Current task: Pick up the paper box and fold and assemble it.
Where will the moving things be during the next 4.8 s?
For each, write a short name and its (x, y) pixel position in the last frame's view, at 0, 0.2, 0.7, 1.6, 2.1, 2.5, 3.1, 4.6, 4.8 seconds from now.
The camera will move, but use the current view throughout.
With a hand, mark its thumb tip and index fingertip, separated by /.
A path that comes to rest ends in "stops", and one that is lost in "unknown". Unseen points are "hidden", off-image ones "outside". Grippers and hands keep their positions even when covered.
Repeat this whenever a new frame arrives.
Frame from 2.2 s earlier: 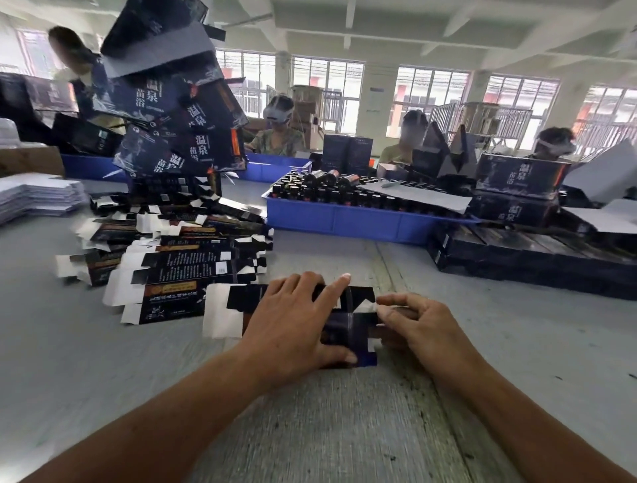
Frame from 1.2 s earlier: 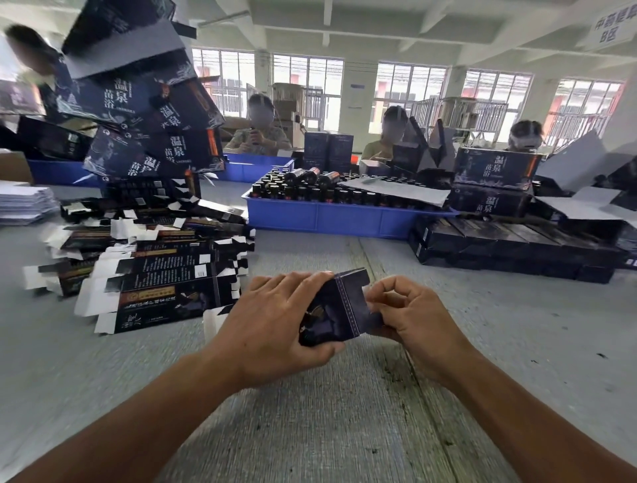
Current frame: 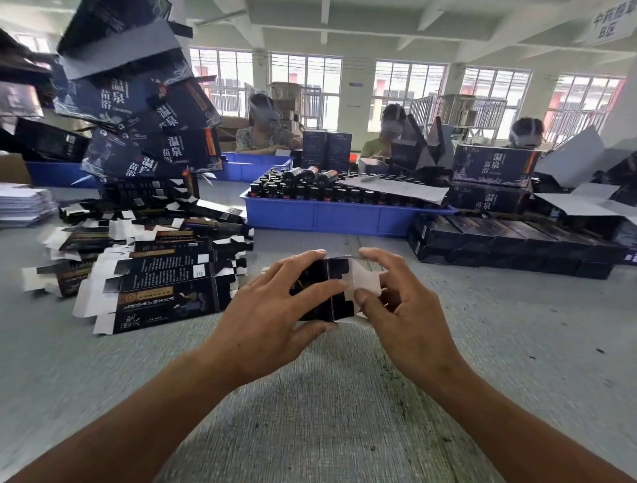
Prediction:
black printed paper box: (318, 291) (319, 291) (313, 286) (318, 287) (324, 293) (330, 297) (330, 298) (336, 309) (335, 313)
left hand: (332, 326)/(340, 279) (331, 328)/(340, 283) (314, 319)/(330, 275) (323, 323)/(336, 279) (333, 330)/(328, 250) (337, 332)/(334, 258) (343, 332)/(336, 258) (322, 286)/(327, 250) (318, 275)/(326, 256)
right hand: (358, 290)/(358, 247) (359, 293)/(349, 264) (333, 330)/(338, 263) (344, 306)/(353, 267) (351, 290)/(352, 274) (350, 293)/(350, 288) (340, 295)/(350, 268) (357, 282)/(357, 239) (374, 269)/(353, 247)

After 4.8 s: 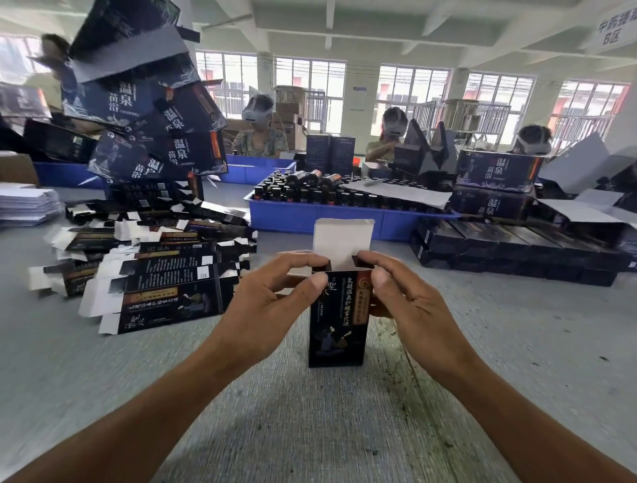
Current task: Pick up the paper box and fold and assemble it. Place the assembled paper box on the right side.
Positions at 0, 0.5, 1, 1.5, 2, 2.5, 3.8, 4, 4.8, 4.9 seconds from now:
black printed paper box: (338, 317) (339, 316) (342, 318) (341, 317) (340, 309) (346, 285) (405, 247) stops
left hand: (322, 279)/(330, 260) (322, 281)/(331, 261) (325, 278)/(318, 265) (317, 277)/(328, 260) (336, 307)/(329, 247) (330, 303)/(315, 264) (338, 341)/(336, 324) (325, 335)/(331, 316) (201, 309)/(193, 261) (204, 311)/(194, 263)
right hand: (378, 273)/(357, 251) (378, 272)/(369, 247) (381, 271)/(371, 258) (372, 281)/(366, 264) (366, 284)/(366, 248) (333, 324)/(353, 278) (371, 274)/(373, 269) (355, 294)/(357, 291) (345, 324)/(340, 308) (344, 322)/(339, 308)

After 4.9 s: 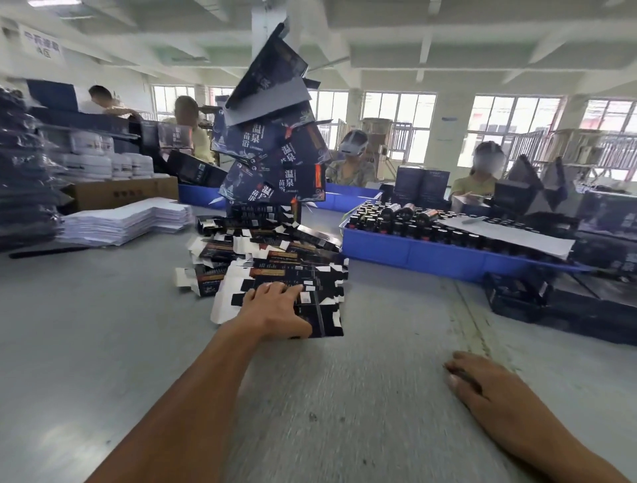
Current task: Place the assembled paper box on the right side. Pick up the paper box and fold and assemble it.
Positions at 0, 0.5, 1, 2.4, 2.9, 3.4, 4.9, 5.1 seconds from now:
black printed paper box: (283, 304) (282, 306) (360, 340) (457, 347) (450, 342) (446, 338) stops
left hand: (306, 330)/(299, 283) (311, 309)/(295, 253) (382, 312)/(390, 284) (471, 397)/(465, 294) (459, 381)/(460, 317) (451, 380)/(453, 320) (433, 381)/(457, 329) (433, 382)/(454, 331)
right hand: (448, 371)/(439, 353) (448, 369)/(440, 352) (455, 337)/(445, 332) (472, 336)/(476, 294) (483, 332)/(508, 282) (483, 338)/(471, 315) (459, 354)/(464, 307) (458, 354)/(463, 307)

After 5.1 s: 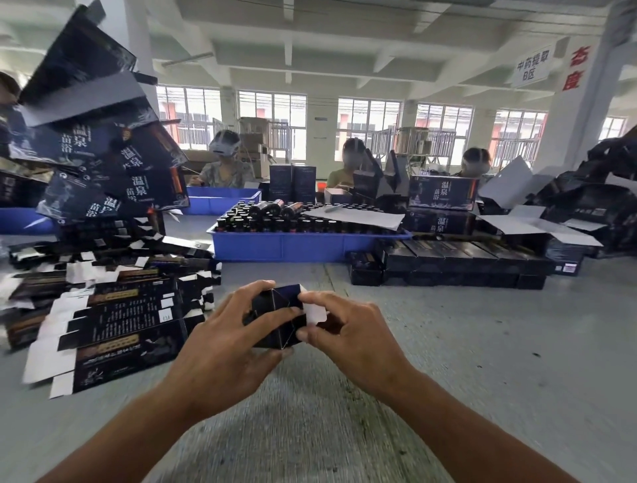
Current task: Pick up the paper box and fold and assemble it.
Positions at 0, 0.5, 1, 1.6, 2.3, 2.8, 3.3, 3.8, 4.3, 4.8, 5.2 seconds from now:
black printed paper box: (274, 317) (274, 317) (280, 317) (285, 322) (288, 324) (286, 322) (299, 296) (296, 331) (293, 336) stops
left hand: (284, 361)/(295, 310) (289, 351)/(292, 311) (296, 352)/(281, 279) (303, 362)/(287, 282) (307, 360)/(287, 281) (306, 358)/(285, 278) (282, 310)/(256, 269) (288, 330)/(280, 301) (279, 318)/(278, 280) (271, 307)/(282, 290) (270, 305)/(278, 288)
right hand: (297, 329)/(298, 287) (299, 328)/(302, 277) (305, 308)/(304, 292) (307, 312)/(306, 305) (307, 313)/(307, 309) (302, 313)/(305, 295) (319, 337)/(321, 301) (314, 307)/(321, 280) (314, 305)/(317, 272) (322, 291)/(305, 280) (321, 288)/(315, 270)

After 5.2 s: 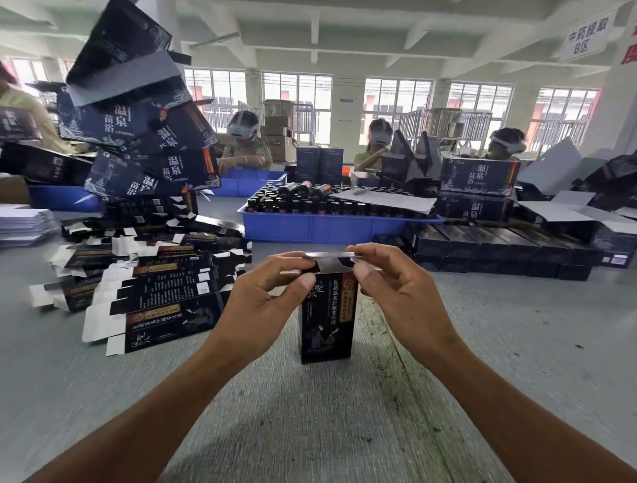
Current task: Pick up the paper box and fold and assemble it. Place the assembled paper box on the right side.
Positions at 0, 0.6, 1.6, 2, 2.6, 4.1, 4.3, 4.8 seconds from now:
black printed paper box: (327, 314) (330, 314) (330, 313) (306, 296) (386, 235) (397, 239) stops
black printed paper box: (164, 305) (164, 305) (164, 305) (164, 305) (164, 305) (181, 301) (184, 307) (271, 339)
left hand: (308, 280)/(315, 265) (313, 283)/(304, 263) (311, 283)/(318, 262) (294, 284)/(279, 245) (342, 339)/(343, 301) (220, 294)/(192, 273) (228, 290)/(194, 267) (314, 311)/(293, 292)
right hand: (358, 266)/(352, 248) (362, 269)/(355, 256) (359, 273)/(353, 263) (300, 349)/(318, 287) (386, 240)/(397, 238) (317, 327)/(318, 324) (318, 327)/(319, 323) (326, 300)/(321, 300)

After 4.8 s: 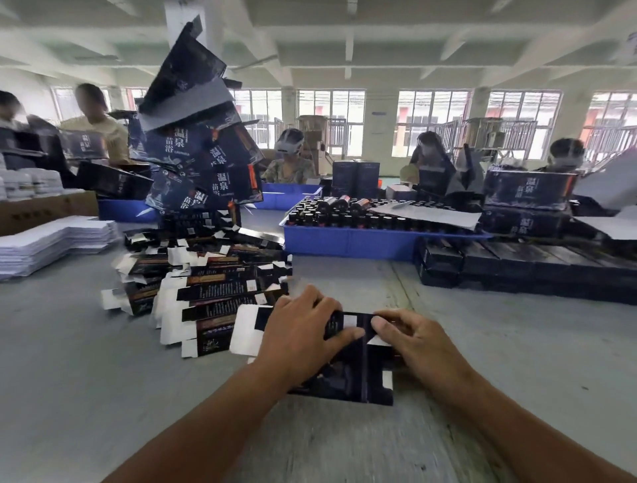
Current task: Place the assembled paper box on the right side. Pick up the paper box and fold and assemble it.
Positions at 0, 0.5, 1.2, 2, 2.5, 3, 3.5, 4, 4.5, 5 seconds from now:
black printed paper box: (318, 354) (357, 356) (356, 326) (368, 309) (364, 311) (363, 313) (351, 309) (358, 310) (361, 310) (359, 315)
left hand: (362, 328)/(338, 307) (396, 417)/(378, 304) (387, 368)/(359, 289) (383, 339)/(383, 287) (378, 347)/(373, 296) (373, 349)/(374, 299) (353, 344)/(366, 300) (364, 344)/(378, 303) (364, 344)/(376, 303) (369, 346)/(366, 273)
right hand: (374, 318)/(368, 317) (397, 313)/(388, 321) (393, 311)/(392, 303) (401, 297)/(397, 263) (396, 304)/(393, 263) (398, 308)/(384, 293) (365, 358)/(373, 286) (381, 325)/(380, 283) (384, 321)/(395, 279) (382, 314)/(383, 298)

